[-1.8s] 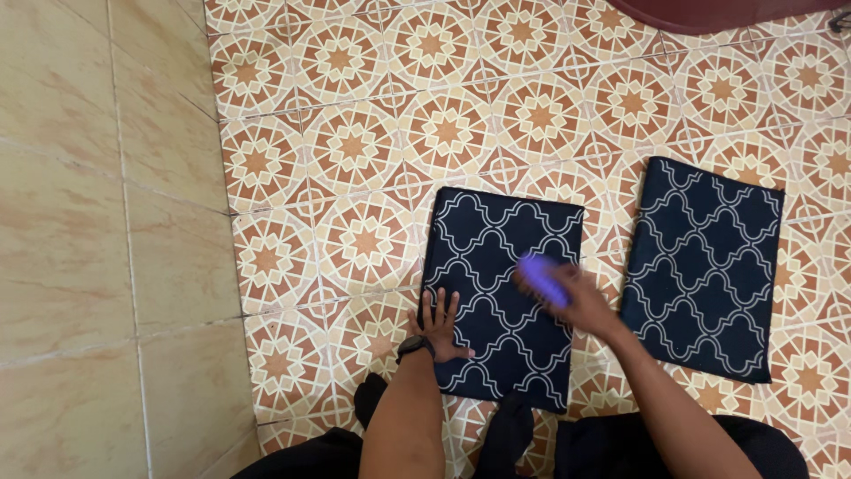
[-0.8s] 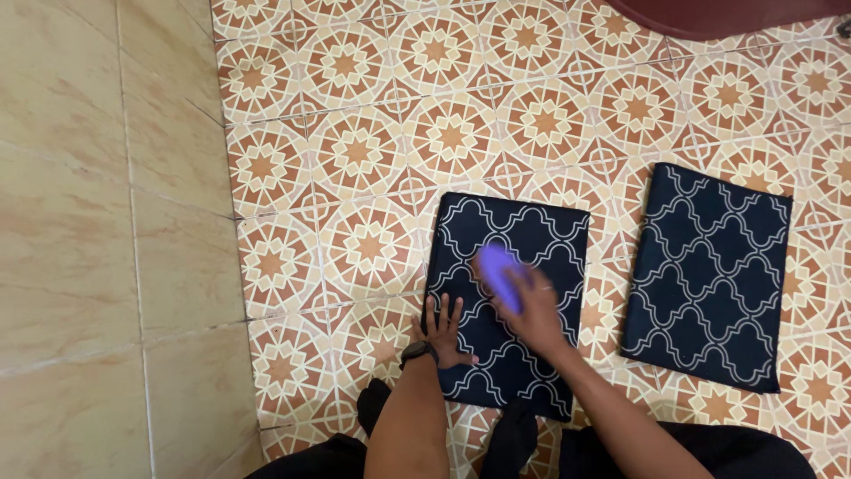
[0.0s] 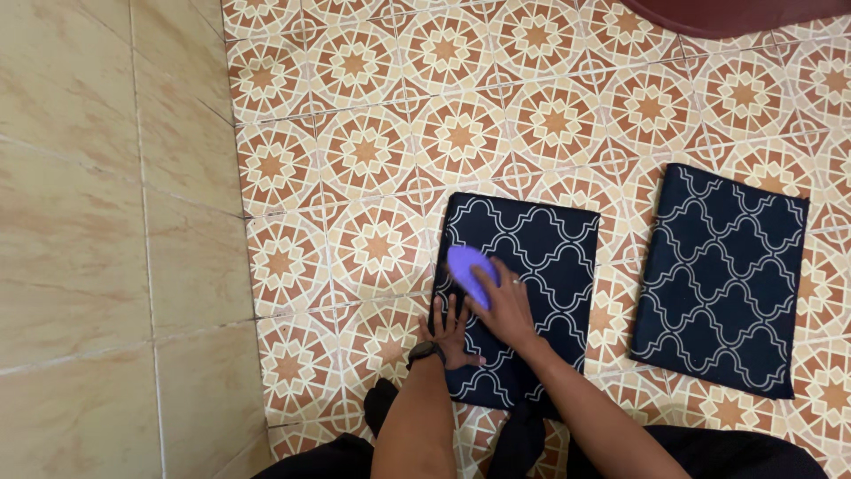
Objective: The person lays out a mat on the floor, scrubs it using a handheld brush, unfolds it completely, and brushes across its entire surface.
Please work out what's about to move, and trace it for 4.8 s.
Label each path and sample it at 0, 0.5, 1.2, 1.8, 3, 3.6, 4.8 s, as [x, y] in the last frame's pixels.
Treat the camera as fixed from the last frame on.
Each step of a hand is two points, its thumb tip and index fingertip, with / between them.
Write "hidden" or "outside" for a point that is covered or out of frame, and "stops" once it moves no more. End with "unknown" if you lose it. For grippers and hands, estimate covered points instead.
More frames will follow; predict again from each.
purple scrub brush: [473, 275] [572, 239] [607, 250] [609, 249] [585, 269] [617, 279] [621, 290]
right hand: [471, 299]/[479, 264] [547, 253]/[589, 239] [579, 273]/[609, 255] [604, 271]/[635, 248] [577, 307]/[589, 265] [592, 300]/[626, 274] [548, 229]/[582, 213]

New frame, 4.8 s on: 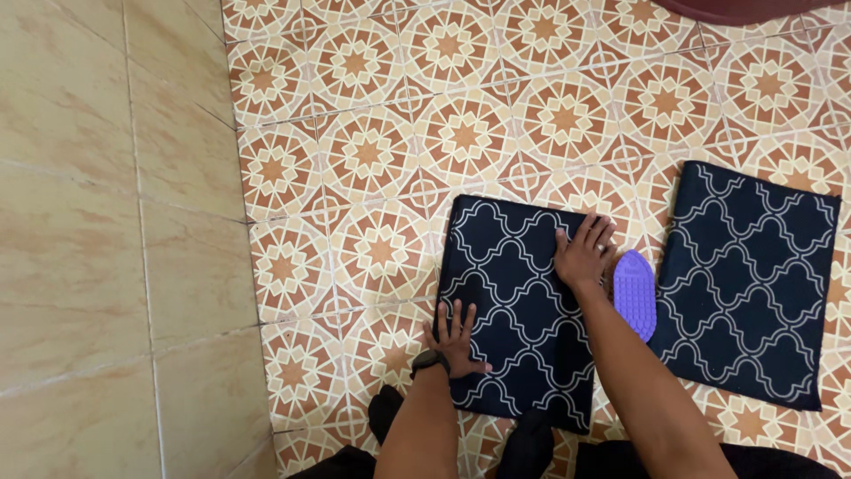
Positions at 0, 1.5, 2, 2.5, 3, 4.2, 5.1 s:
purple scrub brush: [634, 295] [555, 344] [529, 271] [536, 229] [520, 208] [487, 222] [543, 331]
right hand: [557, 233]/[593, 216] [566, 363]/[548, 322] [534, 299]/[528, 255] [525, 256]/[537, 213] [502, 238]/[504, 200] [473, 251]/[471, 216] [558, 356]/[528, 311]

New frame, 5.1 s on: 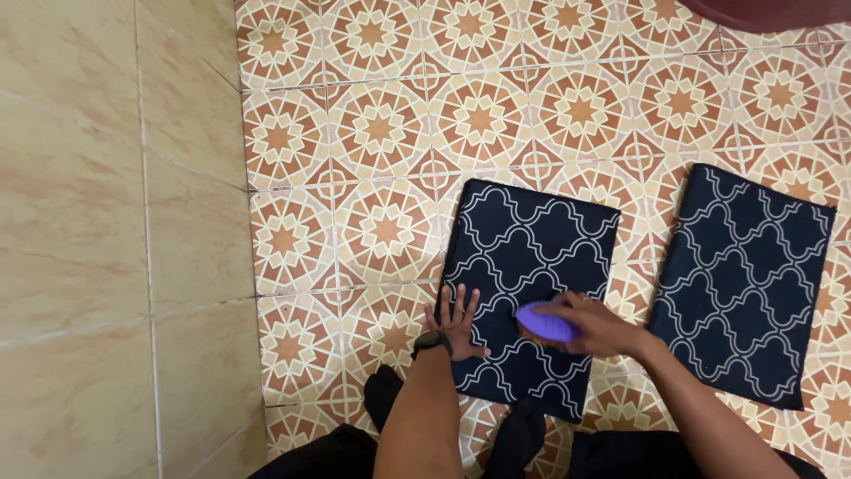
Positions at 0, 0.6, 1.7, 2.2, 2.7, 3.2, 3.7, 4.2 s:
purple scrub brush: [548, 322] [560, 336] [657, 253] stops
navy mat with white lattice pattern: [527, 295] [527, 295] [527, 295] [527, 295] [527, 293] [497, 306] [527, 298] [650, 110]
left hand: [489, 356]/[474, 291] [488, 353]/[474, 289] [489, 351]/[472, 286] [492, 353]/[473, 289] [462, 310]/[435, 296] [441, 305]/[431, 288] [466, 245]/[489, 226] [490, 167]/[532, 154]
right hand: [562, 347]/[535, 301] [586, 364]/[545, 330] [514, 178]/[518, 176] [581, 300]/[617, 304] [570, 331]/[598, 318] [517, 356]/[543, 342] [658, 204]/[651, 190] outside

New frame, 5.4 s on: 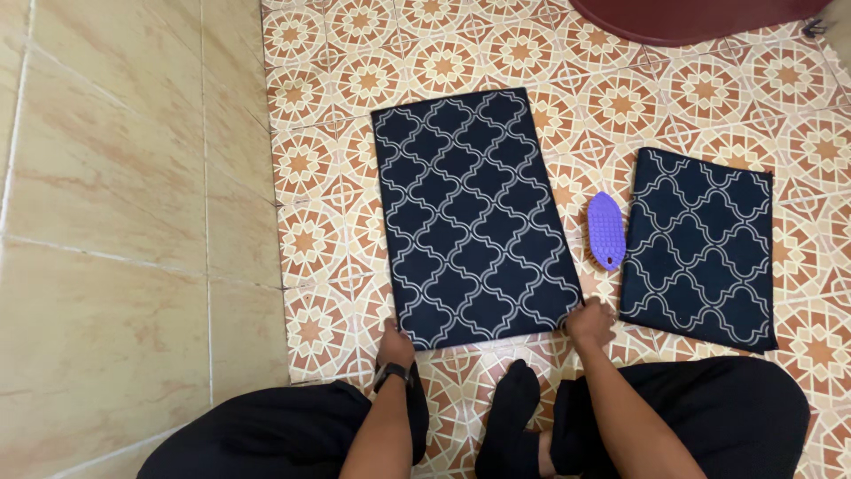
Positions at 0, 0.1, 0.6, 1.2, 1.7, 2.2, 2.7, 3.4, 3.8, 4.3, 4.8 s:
purple scrub brush: [605, 232] [605, 232] [605, 232] [605, 230] [607, 227] [481, 329] [502, 273] [512, 230] [503, 267] [484, 243] [548, 186]
navy mat with white lattice pattern: [472, 217] [484, 223] [486, 238] [480, 250] stops
left hand: [402, 328]/[395, 320] [408, 339]/[401, 326] [420, 344]/[416, 334] [451, 302]/[422, 273] [464, 319]/[427, 265] [457, 307]/[433, 265] [454, 295]/[436, 267] [455, 298]/[438, 269] [455, 298]/[437, 270] [461, 304]/[439, 273] [462, 311]/[439, 275]
right hand: [578, 305]/[587, 304] [583, 317]/[597, 313] [586, 337]/[601, 331] [594, 260]/[615, 243] [583, 248]/[614, 234] [484, 356]/[469, 322] [496, 300]/[507, 265] [503, 252]/[515, 223] [505, 293]/[500, 264] [482, 267]/[487, 234] [529, 202]/[543, 179]

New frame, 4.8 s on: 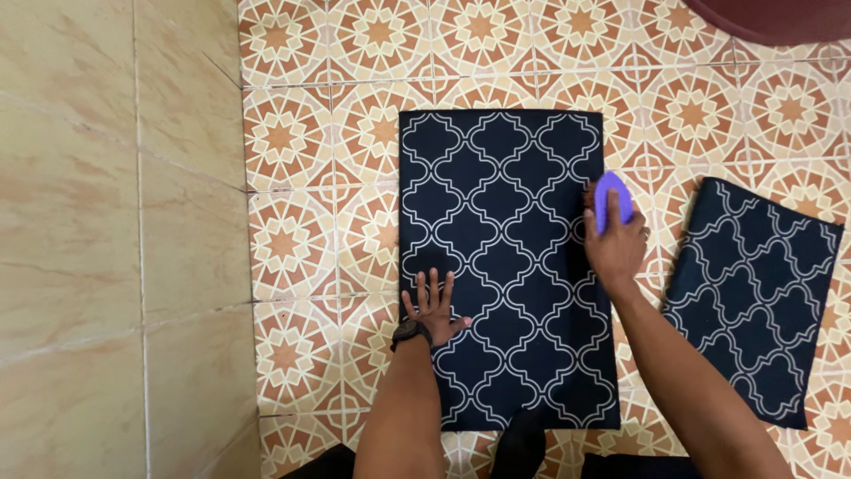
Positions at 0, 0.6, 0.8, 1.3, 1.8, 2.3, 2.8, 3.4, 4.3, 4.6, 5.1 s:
purple scrub brush: [612, 205] [524, 230] [591, 170] [442, 236] [438, 240] [501, 165] [473, 221] [495, 229] [505, 249] [509, 247] [589, 149]
right hand: [579, 216]/[603, 190] [521, 249]/[525, 215] [567, 184]/[596, 154] [440, 256]/[434, 227] [439, 259]/[438, 225] [481, 184]/[502, 157] [473, 247]/[469, 217] [495, 248]/[503, 217] [506, 275]/[508, 237] [511, 274]/[504, 239] [565, 170]/[595, 141]

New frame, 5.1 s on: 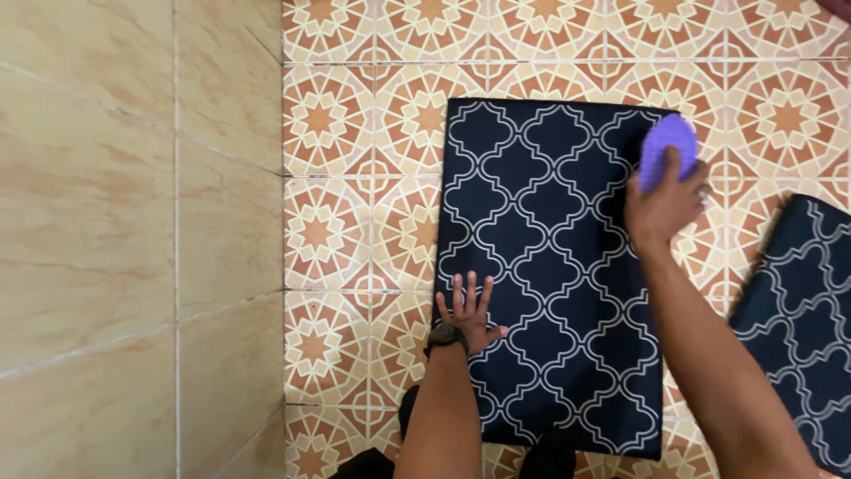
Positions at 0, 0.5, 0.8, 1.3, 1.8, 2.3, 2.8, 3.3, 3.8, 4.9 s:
purple scrub brush: [668, 154] [467, 144] [613, 146] [454, 139] [503, 165] [630, 157] [441, 133] [641, 157] [480, 161] [673, 174]
right hand: [634, 176]/[676, 146] [459, 176]/[475, 140] [581, 166]/[621, 141] [440, 171]/[461, 130] [474, 195]/[509, 163] [595, 175]/[644, 157] [426, 165]/[451, 128] [609, 168]/[658, 154] [469, 189]/[485, 155] [641, 192]/[677, 172]

